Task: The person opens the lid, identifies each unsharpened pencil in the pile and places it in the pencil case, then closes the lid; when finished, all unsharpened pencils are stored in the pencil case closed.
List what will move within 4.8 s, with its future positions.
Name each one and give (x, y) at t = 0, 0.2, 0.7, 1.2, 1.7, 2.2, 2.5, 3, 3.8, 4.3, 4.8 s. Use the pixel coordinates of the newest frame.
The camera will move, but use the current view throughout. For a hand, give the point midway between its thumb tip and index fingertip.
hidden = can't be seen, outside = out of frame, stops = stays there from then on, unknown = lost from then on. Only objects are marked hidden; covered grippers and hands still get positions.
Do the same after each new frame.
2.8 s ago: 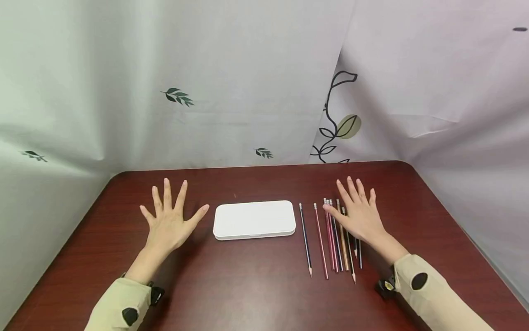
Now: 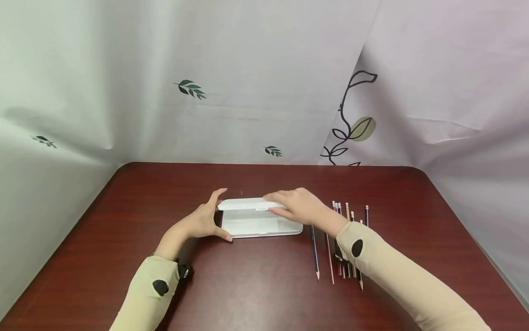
white pencil case: (261, 218) (261, 216) (261, 208) stops
pink striped pencil: (329, 246) (329, 246) (329, 246) (329, 246) (329, 246) (329, 246) (329, 246) (327, 245) (324, 243) (324, 226) (307, 196)
right hand: (263, 206) (265, 197) (266, 185) (272, 173) (285, 174) (309, 199) (320, 216) (324, 226) (321, 228) (318, 207) (307, 179)

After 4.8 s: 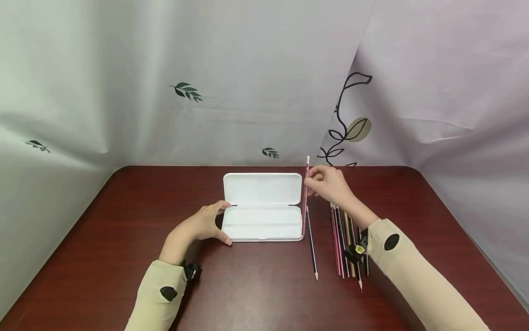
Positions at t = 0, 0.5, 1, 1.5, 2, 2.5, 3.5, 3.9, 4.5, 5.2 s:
pink striped pencil: (306, 196) (293, 188) (277, 195) (263, 211) (262, 220) stops
right hand: (304, 179) (289, 177) (276, 200) (268, 216) (268, 222) (275, 223) (314, 222) (331, 230) (333, 233) (329, 235)

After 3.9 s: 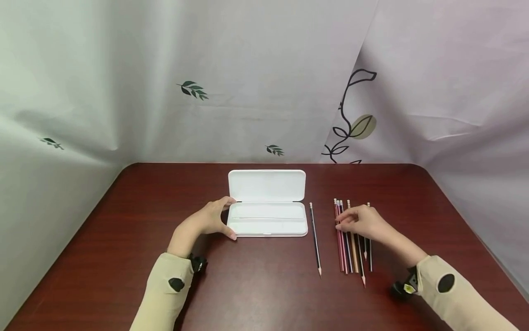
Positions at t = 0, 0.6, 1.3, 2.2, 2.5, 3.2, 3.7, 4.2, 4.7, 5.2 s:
pink striped pencil: (340, 235) (339, 233) (333, 233) (331, 205) (317, 188) (287, 187) (267, 206) (266, 215) stops
right hand: (335, 227) (336, 229) (332, 232) (325, 205) (313, 189) (283, 194) (271, 211) (272, 218) (281, 214) (303, 216)

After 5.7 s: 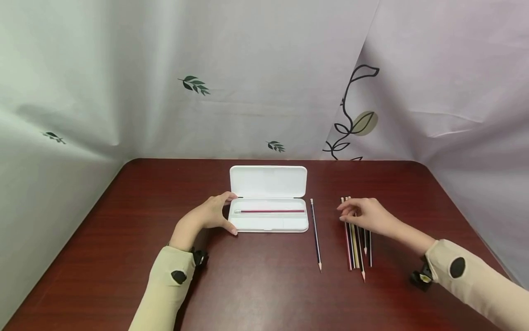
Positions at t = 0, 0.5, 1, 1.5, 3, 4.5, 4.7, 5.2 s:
pink striped pencil: (346, 234) (346, 234) (343, 233) (340, 233) (292, 182) (267, 207) stops
right hand: (339, 217) (346, 224) (338, 223) (336, 231) (287, 184) (278, 211) (286, 209) (317, 209)

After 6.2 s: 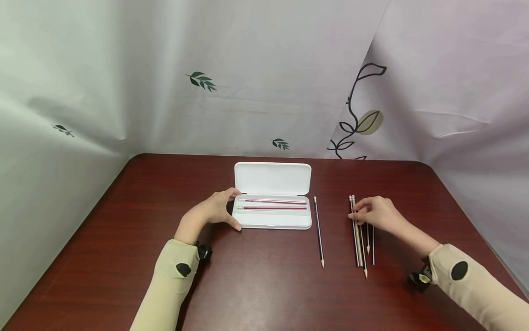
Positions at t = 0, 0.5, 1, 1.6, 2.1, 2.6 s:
dark blue striped pencil: (355, 232) (350, 231) (345, 231) (334, 210) (314, 179) (301, 176)
right hand: (350, 215) (345, 217) (340, 223) (332, 200) (317, 172) (301, 175)

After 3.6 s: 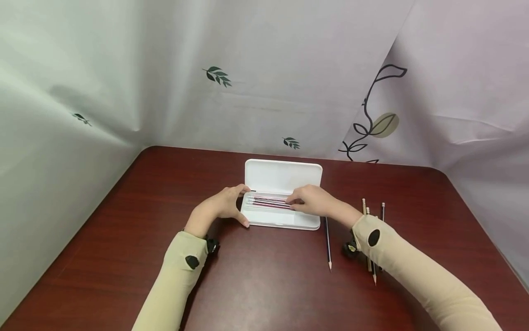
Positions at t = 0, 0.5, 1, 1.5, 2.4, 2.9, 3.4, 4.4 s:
tan wooden pencil: (367, 235) (367, 235) (367, 235) (367, 235) (366, 235) (365, 234) (357, 234) (350, 201)

